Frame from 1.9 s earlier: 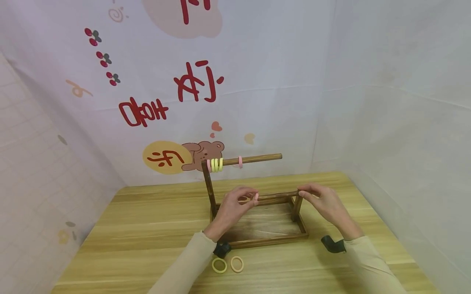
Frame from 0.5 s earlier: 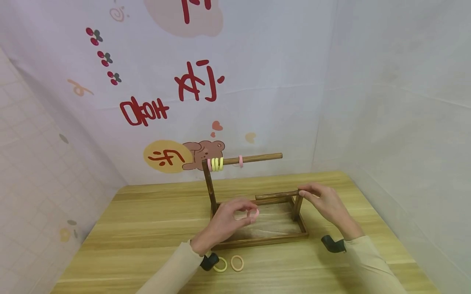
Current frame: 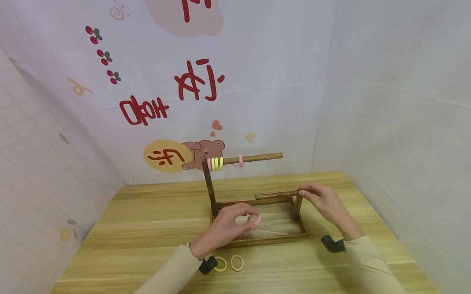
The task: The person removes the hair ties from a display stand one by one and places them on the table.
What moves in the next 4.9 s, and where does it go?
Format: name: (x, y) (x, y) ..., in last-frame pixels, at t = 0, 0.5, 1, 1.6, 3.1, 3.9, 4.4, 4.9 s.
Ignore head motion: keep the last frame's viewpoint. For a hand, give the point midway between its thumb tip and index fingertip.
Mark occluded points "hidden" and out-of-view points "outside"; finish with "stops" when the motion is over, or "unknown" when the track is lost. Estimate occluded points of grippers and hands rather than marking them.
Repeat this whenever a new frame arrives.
pink hair tie: (254, 220) (254, 228) (255, 237) (253, 248) (253, 261) stops
left hand: (259, 222) (260, 232) (260, 242) (259, 254) (260, 256) (239, 204) (212, 173) (204, 160)

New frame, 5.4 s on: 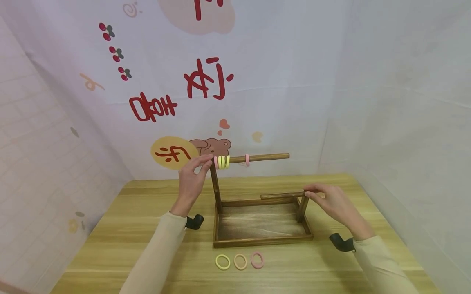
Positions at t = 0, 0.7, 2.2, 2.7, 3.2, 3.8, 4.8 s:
pink hair tie: (247, 160) (247, 160) (247, 161) (248, 161) (250, 159) (255, 160) (260, 159)
right hand: (306, 192) (263, 164) (245, 161) (245, 160) (247, 160) (251, 161) (257, 159)

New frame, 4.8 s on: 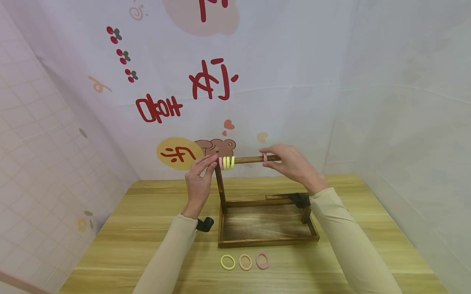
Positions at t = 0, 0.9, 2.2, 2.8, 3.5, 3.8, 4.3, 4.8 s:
pink hair tie: (265, 159) (271, 159) (279, 158) (281, 159) (284, 158) (286, 159) (289, 158) (293, 158)
right hand: (262, 159) (268, 159) (276, 158) (279, 158) (282, 158) (283, 158) (287, 159) (290, 158)

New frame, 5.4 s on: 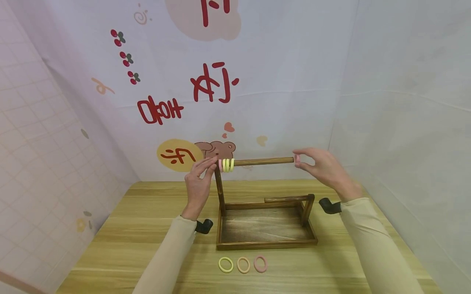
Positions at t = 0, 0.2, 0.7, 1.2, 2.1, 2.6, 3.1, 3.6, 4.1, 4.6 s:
pink hair tie: (297, 160) (299, 160) (302, 161) (302, 170) (288, 208) (283, 228) (280, 243) (275, 251) (273, 257) (272, 259)
right hand: (296, 159) (298, 159) (301, 161) (301, 171) (285, 207) (280, 233) (278, 248) (274, 256) (272, 262) (272, 265)

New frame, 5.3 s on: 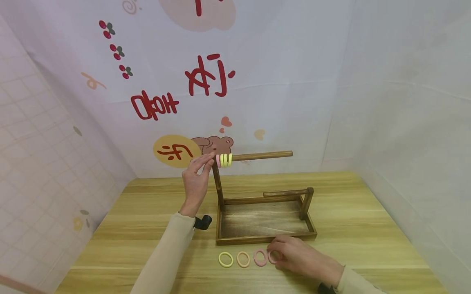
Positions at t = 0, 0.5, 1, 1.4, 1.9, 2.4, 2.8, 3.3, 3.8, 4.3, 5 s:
right hand: (272, 262) (274, 251) (266, 236) (259, 217) (251, 196) (245, 175) (238, 166) (231, 162) stops

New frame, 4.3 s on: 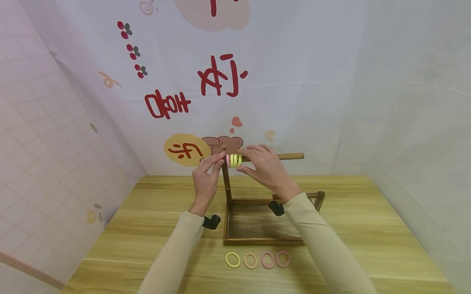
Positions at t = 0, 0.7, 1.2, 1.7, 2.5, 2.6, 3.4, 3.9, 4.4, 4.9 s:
yellow hair tie: (240, 160) (241, 160) (244, 160) (247, 160) (253, 159) (254, 159) (259, 159) (263, 158) (266, 158) (270, 158)
right hand: (238, 161) (239, 160) (242, 160) (245, 161) (251, 160) (252, 160) (258, 159) (261, 159) (265, 159) (268, 159)

